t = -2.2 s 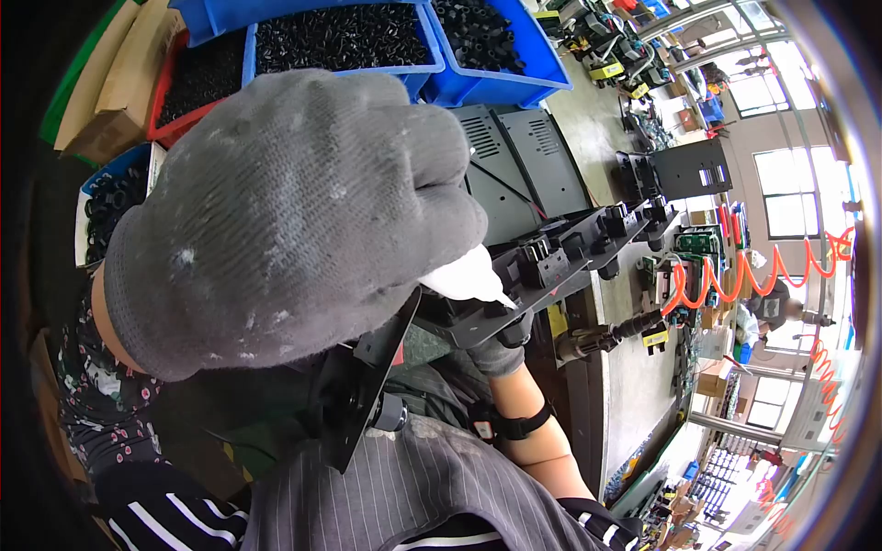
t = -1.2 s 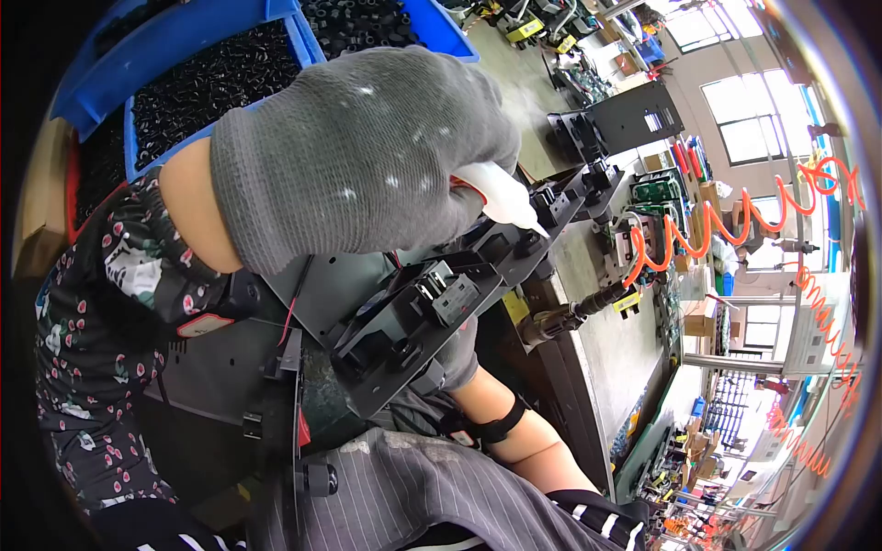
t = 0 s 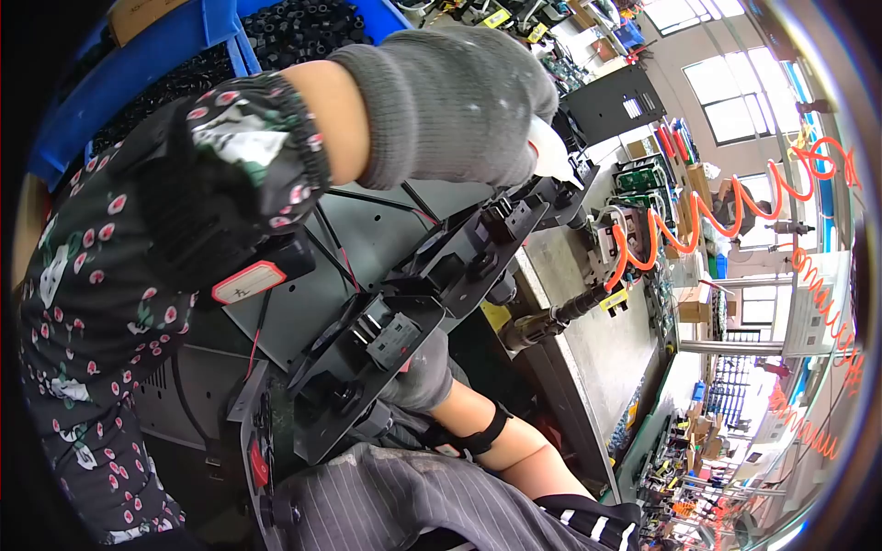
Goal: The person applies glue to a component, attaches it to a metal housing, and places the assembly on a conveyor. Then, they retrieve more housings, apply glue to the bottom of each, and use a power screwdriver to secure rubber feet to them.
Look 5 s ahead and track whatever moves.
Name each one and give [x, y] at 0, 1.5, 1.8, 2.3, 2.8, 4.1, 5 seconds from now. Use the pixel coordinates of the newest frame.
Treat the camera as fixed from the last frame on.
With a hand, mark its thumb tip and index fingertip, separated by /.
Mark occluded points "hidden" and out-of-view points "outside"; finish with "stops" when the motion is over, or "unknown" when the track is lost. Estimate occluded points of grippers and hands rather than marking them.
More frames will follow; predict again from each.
white glue bottle with red label: [549, 152] [48, 273] [85, 298] stops
metal housing assembly with fan and red switch: [220, 420] [220, 420] [220, 420] [205, 406] [170, 538] [617, 109] [603, 109]
metal housing assembly with fan and red switch: [345, 331] [300, 296] [289, 293] [289, 289] [365, 364] [365, 364] [299, 516]
metal housing assembly with fan and red switch: [420, 255] [420, 255] [420, 255] [420, 255] [420, 255] [420, 255] [288, 474]
left hand: [508, 151]/[517, 116] [62, 272]/[47, 258] [94, 298]/[68, 285] [300, 473]/[237, 413] outside [296, 424]/[254, 347] [220, 407]/[291, 395]
right hand: [357, 357]/[366, 338] [362, 358]/[377, 349] [364, 359]/[374, 346] [371, 354]/[378, 346] outside/[454, 530] [608, 105]/[601, 82] outside/[308, 522]

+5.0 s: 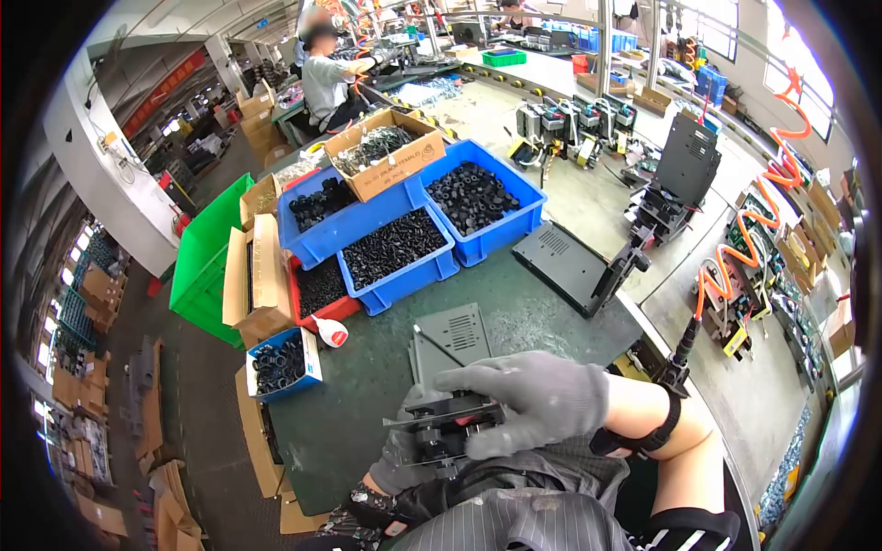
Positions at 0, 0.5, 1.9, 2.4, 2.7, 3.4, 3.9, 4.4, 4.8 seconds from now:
metal housing assembly with fan and red switch: [444, 434] [447, 446] [450, 448] [462, 452] [450, 437] [713, 466] [767, 405] [617, 164] [617, 164]
metal housing assembly with fan and red switch: [452, 386] [454, 385] [451, 400] [454, 414] [446, 403] [729, 453] [778, 395] [617, 151] [617, 151]
metal housing assembly with fan and red switch: [582, 271] [582, 271] [500, 323] [460, 356] [447, 355] [757, 435] [793, 383] [622, 136] [622, 136]
left hand: [419, 388]/[467, 391] [423, 386]/[472, 388] [426, 394]/[462, 389] [418, 397]/[459, 396] [420, 400]/[467, 399] [715, 457]/[747, 431] [569, 367]/[593, 331] [541, 324]/[546, 289] [542, 323]/[550, 290]
right hand: [479, 443]/[453, 385] [492, 439]/[486, 387] [550, 312]/[521, 299] [502, 343]/[507, 337] [491, 370]/[486, 352] [788, 429]/[779, 409] [809, 390]/[812, 377] [793, 439]/[798, 447] [775, 448]/[767, 466]

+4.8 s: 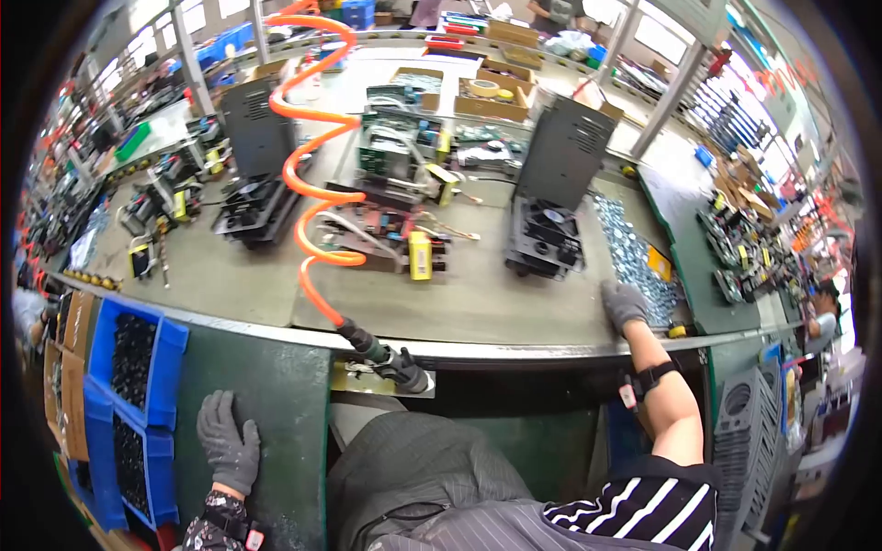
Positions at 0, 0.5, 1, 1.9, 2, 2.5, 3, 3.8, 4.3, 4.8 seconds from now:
beige conveyor pallet: [462, 269] [400, 275] [260, 256] [182, 230] stops
handful of red and black rocker switches: hidden hidden [450, 262] [450, 262] [448, 263] [378, 218] [379, 239] [689, 282] [703, 297] [695, 299]
right hand: [605, 281]/[613, 296] [506, 287]/[527, 298] [353, 299]/[366, 298] [472, 282]/[466, 246] [445, 277]/[440, 240] [373, 236]/[382, 196] [385, 251]/[382, 238] [685, 282]/[695, 276] [702, 301]/[707, 290] [693, 302]/[698, 293]

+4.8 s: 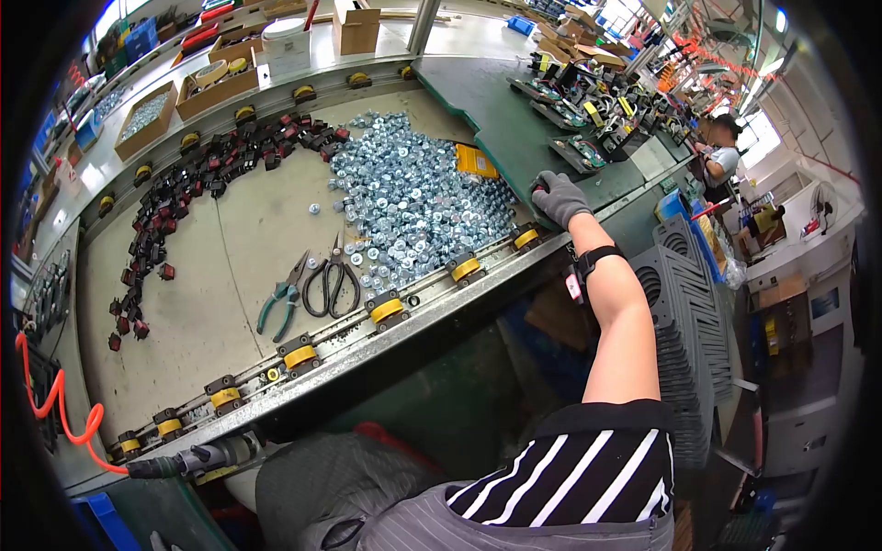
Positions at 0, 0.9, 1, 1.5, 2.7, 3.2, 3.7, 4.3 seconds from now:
handful of red and black rocker switches: [539, 189] [340, 294] [300, 312] [338, 309] [200, 367] stops
dark green conveyor pallet: [537, 131] [403, 177] [372, 191] [254, 258] [162, 311] [171, 292] [173, 282] [173, 282]
right hand: [537, 193]/[543, 177] [341, 300]/[344, 272] [302, 326]/[303, 294] [339, 321]/[331, 289] [225, 381]/[205, 334] [222, 374]/[231, 316] [556, 232]/[571, 217] [652, 257]/[665, 252]

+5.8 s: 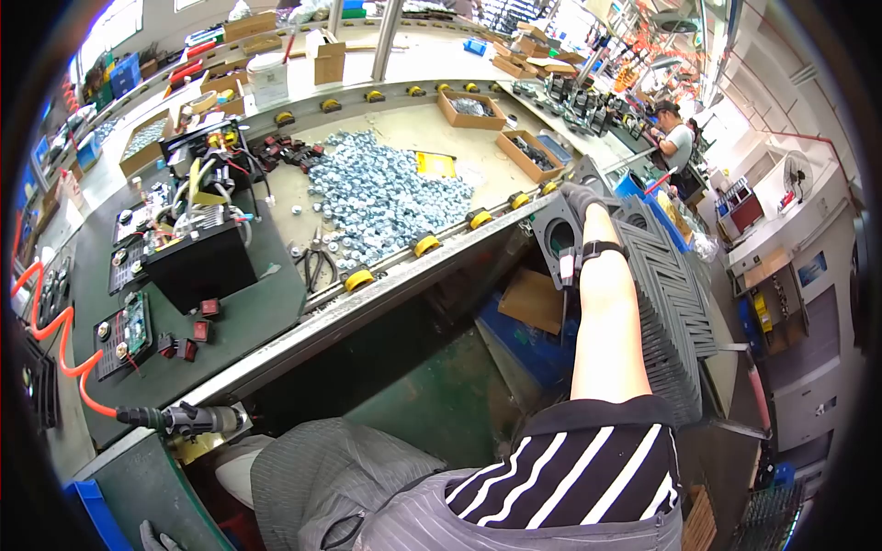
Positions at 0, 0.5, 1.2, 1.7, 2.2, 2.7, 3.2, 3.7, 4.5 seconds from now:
bare gray L-shaped metal housing: [562, 241] [479, 202] outside hidden outside outside outside outside outside
bare gray L-shaped metal housing: [562, 244] [479, 207] outside hidden outside outside stops
bare gray L-shaped metal housing: [565, 247] [483, 211] outside outside [188, 541] outside outside outside outside
bare gray L-shaped metal housing: [565, 249] [483, 213] outside outside [179, 540] outside outside outside [174, 549]
right hand: [559, 186]/[560, 194] [536, 183]/[520, 187] outside [198, 532]/[213, 542] [154, 485]/[158, 488] [192, 543]/[178, 538] outside outside [207, 524]/[182, 536]

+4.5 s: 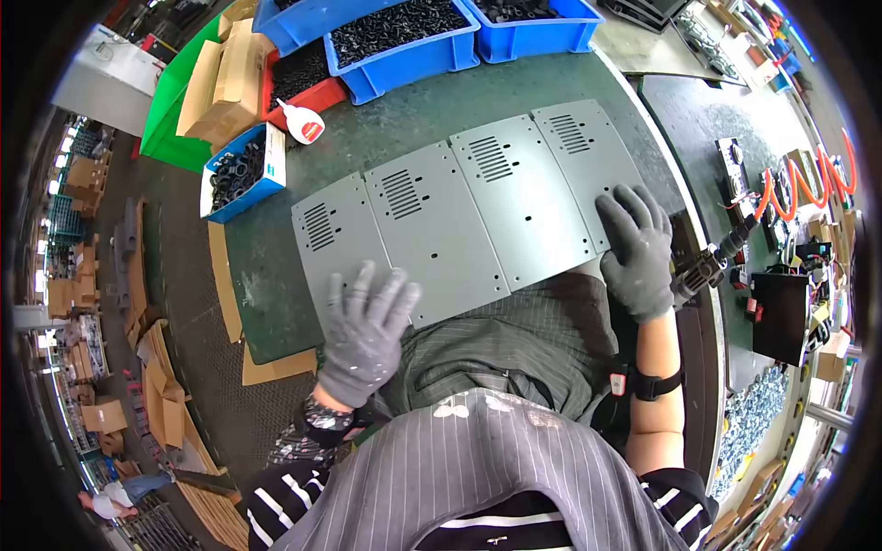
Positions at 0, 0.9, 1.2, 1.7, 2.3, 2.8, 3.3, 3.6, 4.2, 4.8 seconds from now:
bare gray L-shaped metal housing: [593, 172] [598, 147] stops
handful of black rubber feet: hidden hidden hidden hidden hidden hidden hidden hidden outside [481, 137]
left hand: [385, 328]/[405, 284] [392, 344]/[372, 289] [419, 335]/[400, 293] [400, 278]/[395, 233] [368, 223]/[391, 206] [371, 221]/[390, 212] [373, 220]/[394, 209] [374, 223]/[394, 214] [366, 225]/[386, 213] [393, 240]/[407, 212]
right hand: [620, 247]/[611, 199] [603, 210]/[635, 171] [617, 196]/[644, 164] [615, 166]/[639, 131] [458, 32]/[450, 11] [527, 23]/[519, 15] [530, 28]/[524, 23] [517, 25]/[509, 19] outside [483, 146]/[473, 130]

